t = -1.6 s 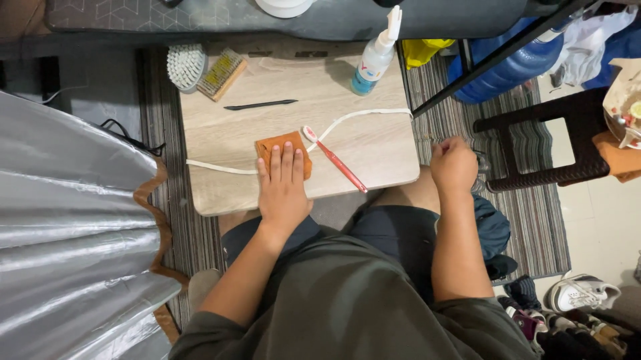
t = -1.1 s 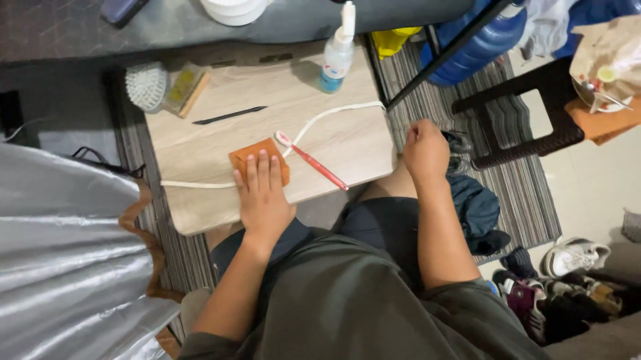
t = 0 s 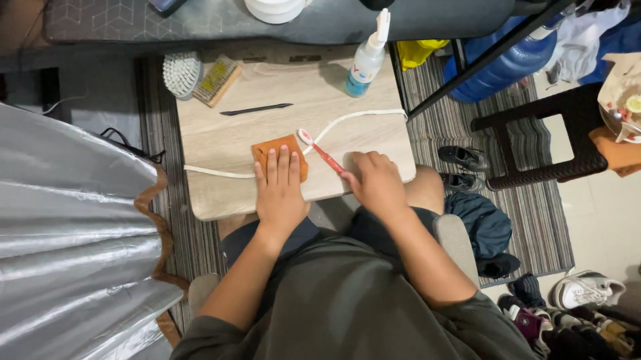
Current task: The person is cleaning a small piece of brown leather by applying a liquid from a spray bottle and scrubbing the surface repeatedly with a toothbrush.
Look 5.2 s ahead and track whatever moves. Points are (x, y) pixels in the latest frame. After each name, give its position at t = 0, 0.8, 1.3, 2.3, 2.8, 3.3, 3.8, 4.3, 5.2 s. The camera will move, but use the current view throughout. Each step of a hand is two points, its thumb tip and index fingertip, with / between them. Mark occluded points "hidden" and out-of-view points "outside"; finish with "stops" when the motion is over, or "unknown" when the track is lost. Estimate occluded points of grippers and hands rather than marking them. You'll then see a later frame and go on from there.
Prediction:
red toothbrush: (327, 159) (328, 167) (346, 149) (326, 170) (350, 143) (333, 163) (331, 164) (340, 151) (352, 142)
right hand: (345, 174)/(354, 156) (341, 184)/(332, 167) (357, 167)/(351, 157) (334, 179)/(325, 165) (357, 155)/(354, 146) (342, 174)/(337, 166) (341, 177)/(333, 167) (347, 162)/(342, 153) (358, 153)/(356, 145)

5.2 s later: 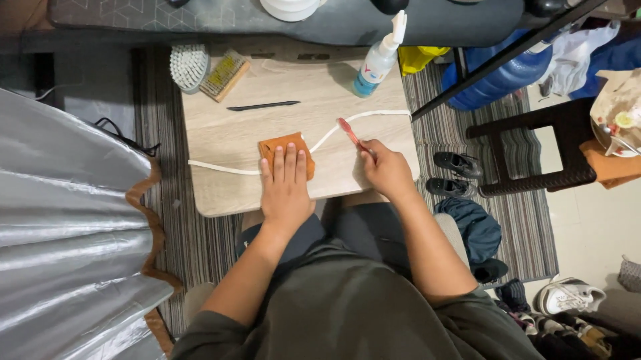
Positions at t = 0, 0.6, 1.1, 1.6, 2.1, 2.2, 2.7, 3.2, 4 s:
red toothbrush: (359, 143) (358, 145) (332, 166) (352, 148) (335, 159) (345, 149) (330, 165) (339, 152) (335, 161)
right hand: (364, 155)/(362, 147) (363, 155)/(361, 148) (342, 179)/(337, 169) (359, 162)/(357, 153) (344, 172)/(340, 162) (353, 162)/(350, 153) (338, 177)/(334, 169) (345, 165)/(341, 156) (343, 173)/(339, 165)

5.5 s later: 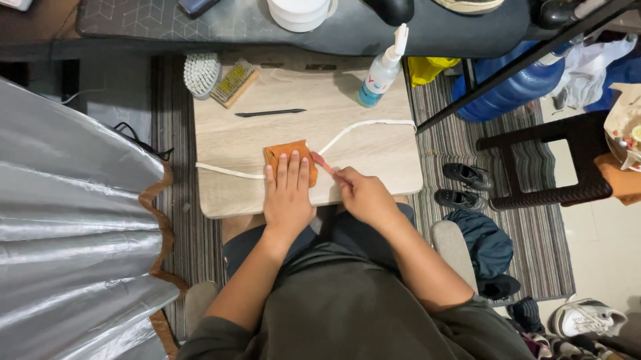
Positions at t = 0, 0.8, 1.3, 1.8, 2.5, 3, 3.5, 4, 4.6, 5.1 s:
red toothbrush: (335, 174) (334, 175) (342, 164) (356, 153) (361, 150) (341, 168) (333, 174) (354, 152) (356, 151) (346, 167)
right hand: (342, 184)/(337, 175) (341, 184)/(337, 178) (348, 175)/(345, 168) (361, 163)/(360, 159) (366, 158)/(366, 154) (347, 176)/(345, 171) (337, 179)/(335, 176) (358, 161)/(358, 157) (362, 160)/(360, 156) (352, 175)/(351, 170)

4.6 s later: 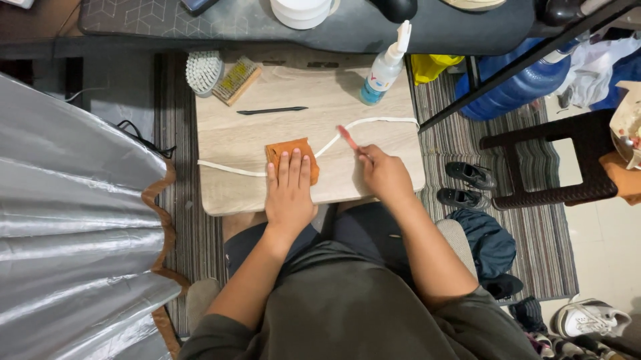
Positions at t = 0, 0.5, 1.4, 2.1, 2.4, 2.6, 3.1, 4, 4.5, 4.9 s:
red toothbrush: (358, 149) (347, 165) (357, 148) (353, 156) (350, 157) (337, 174) (359, 152) (353, 153) (348, 157) (338, 167)
right hand: (363, 158)/(362, 154) (353, 173)/(352, 168) (364, 157)/(364, 154) (358, 164)/(358, 160) (357, 166)/(353, 161) (342, 179)/(339, 175) (363, 164)/(363, 158) (357, 164)/(356, 158) (356, 169)/(354, 163) (347, 176)/(343, 171)

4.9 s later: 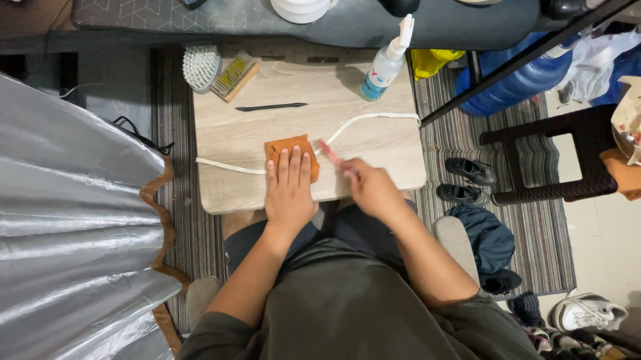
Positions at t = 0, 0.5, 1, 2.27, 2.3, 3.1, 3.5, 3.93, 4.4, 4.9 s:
red toothbrush: (339, 164) (351, 149) (333, 172) (334, 170) (334, 170) (338, 171) (346, 157) (337, 169) (342, 163) (352, 146)
left hand: (306, 193)/(307, 154) (307, 193)/(307, 153) (309, 194)/(307, 154) (312, 160)/(304, 142) (313, 160)/(304, 142) (319, 179)/(308, 156) (318, 179)/(308, 157) (318, 170)/(306, 166) (311, 169)/(305, 168) (312, 170)/(305, 167)
right hand: (347, 174)/(343, 168) (358, 160)/(356, 154) (337, 180)/(333, 175) (337, 180)/(332, 169) (337, 179)/(332, 169) (343, 178)/(332, 168) (353, 167)/(346, 160) (343, 177)/(335, 168) (347, 174)/(340, 166) (360, 158)/(353, 149)

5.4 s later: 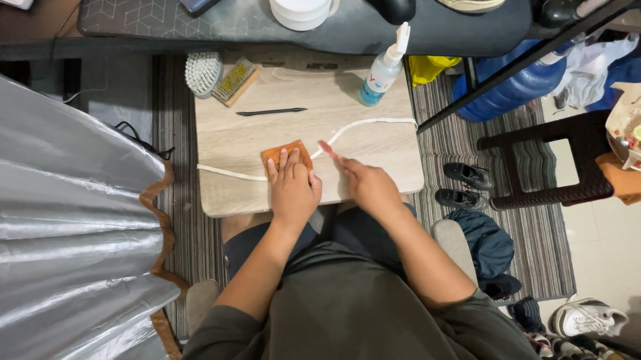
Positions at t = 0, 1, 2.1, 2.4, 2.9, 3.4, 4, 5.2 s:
red toothbrush: (342, 163) (351, 150) (335, 170) (352, 149) (342, 168) (335, 172) (352, 153) (336, 163)
right hand: (346, 171)/(340, 163) (358, 162)/(351, 153) (340, 180)/(334, 170) (359, 164)/(353, 151) (346, 178)/(339, 169) (343, 183)/(333, 172) (360, 166)/(352, 158) (342, 172)/(335, 164)

